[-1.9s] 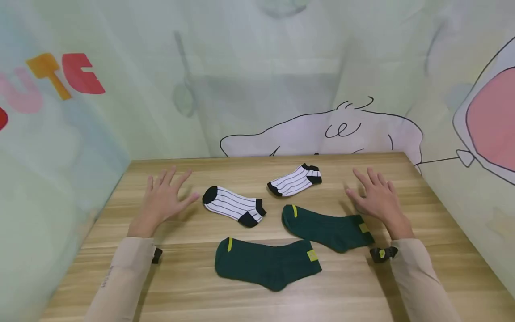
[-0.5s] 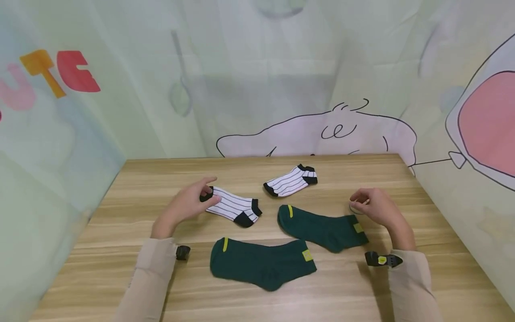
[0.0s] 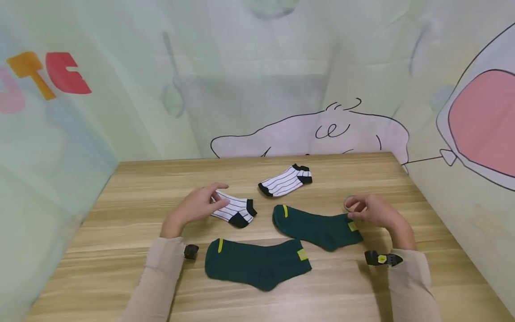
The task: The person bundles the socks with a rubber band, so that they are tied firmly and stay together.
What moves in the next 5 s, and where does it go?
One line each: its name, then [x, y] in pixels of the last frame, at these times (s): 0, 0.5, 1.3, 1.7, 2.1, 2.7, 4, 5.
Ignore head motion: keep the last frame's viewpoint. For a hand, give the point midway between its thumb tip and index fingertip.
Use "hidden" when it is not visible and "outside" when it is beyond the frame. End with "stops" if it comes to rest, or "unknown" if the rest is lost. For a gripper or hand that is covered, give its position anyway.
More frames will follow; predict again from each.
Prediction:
dark green sock with yellow marks: [318, 228] [318, 228] [318, 228] [315, 227] [315, 228] [316, 226] [311, 219] [310, 219]
left hand: [220, 194] [237, 199] [260, 212] [263, 215] [263, 216] [261, 214] [256, 205] [261, 213]
right hand: [336, 212] [335, 216] [334, 217] [332, 216] [334, 215] [334, 211] [327, 201] [324, 203]

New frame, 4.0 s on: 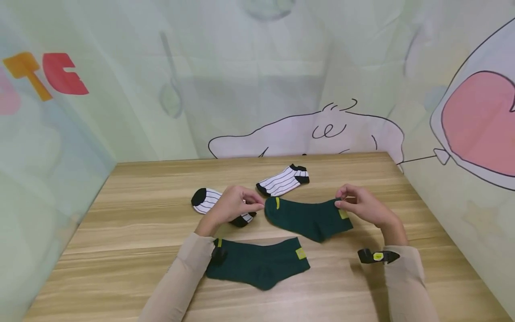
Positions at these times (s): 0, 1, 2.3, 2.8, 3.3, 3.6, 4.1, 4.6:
dark green sock with yellow marks: [309, 218] [308, 218] [286, 225] [280, 232] [272, 245] [265, 252] [260, 259] [262, 261]
dark green sock with yellow marks: [257, 264] [257, 264] [257, 264] [257, 264] [257, 264] [257, 264] [257, 264] [252, 280]
left hand: [255, 205] [259, 213] [229, 220] [219, 230] [208, 245] [200, 250] [197, 258] [199, 262]
right hand: [325, 200] [322, 202] [304, 206] [298, 211] [290, 221] [284, 228] [280, 238] [281, 241]

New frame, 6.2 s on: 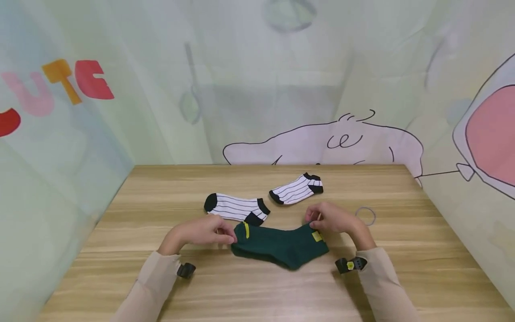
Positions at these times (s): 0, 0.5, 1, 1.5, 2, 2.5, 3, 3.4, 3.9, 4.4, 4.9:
left hand: [225, 240] [222, 239] [221, 231] [217, 221] [213, 213] [207, 208] [206, 205] [205, 206] [205, 206] [204, 205] [204, 200]
right hand: [299, 222] [293, 216] [279, 208] [268, 197] [259, 200] [255, 204] [251, 207] [253, 208] [254, 209] [254, 208] [256, 205]

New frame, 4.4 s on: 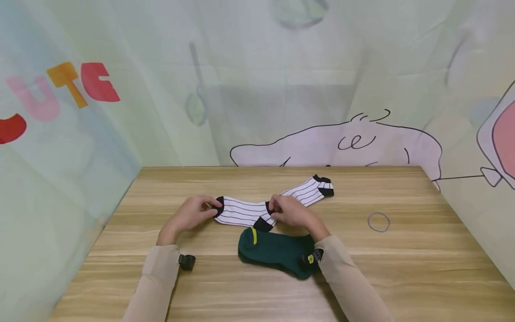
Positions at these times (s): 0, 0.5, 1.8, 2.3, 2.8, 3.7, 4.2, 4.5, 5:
white striped ankle sock: [243, 212] [244, 208] [261, 208] [268, 215] [276, 223] [287, 235] [289, 240] [289, 242] [289, 244]
left hand: [210, 208] [211, 204] [223, 205] [228, 209] [236, 215] [243, 225] [246, 231] stops
right hand: [262, 212] [264, 209] [283, 205] [292, 213] [302, 223] [312, 238] [315, 241] [315, 243] [315, 246]

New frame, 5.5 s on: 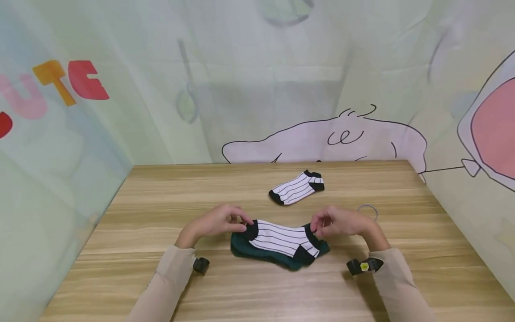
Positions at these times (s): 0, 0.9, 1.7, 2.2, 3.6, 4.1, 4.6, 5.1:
left hand: [241, 225] [245, 223] [247, 221] [251, 218] [264, 206] stops
right hand: [305, 232] [306, 220] [307, 208] [304, 201] [306, 176] [307, 175] [306, 175] [304, 178]

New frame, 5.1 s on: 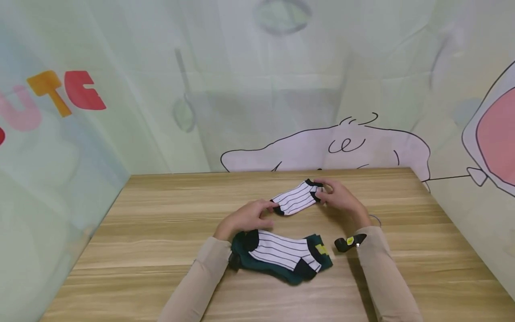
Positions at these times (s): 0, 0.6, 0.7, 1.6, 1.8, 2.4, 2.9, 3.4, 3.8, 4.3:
white striped ankle sock: [297, 199] [296, 203] [295, 204] [294, 208] [293, 209] [292, 207] [293, 209] [293, 214] [294, 217] [293, 222]
left hand: [267, 213] [264, 214] [263, 214] [259, 212] [259, 211] [256, 209] [253, 207] [253, 208] stops
right hand: [305, 187] [305, 190] [305, 191] [305, 194] [305, 195] [308, 197] [312, 202] [315, 209] [316, 215] [318, 223]

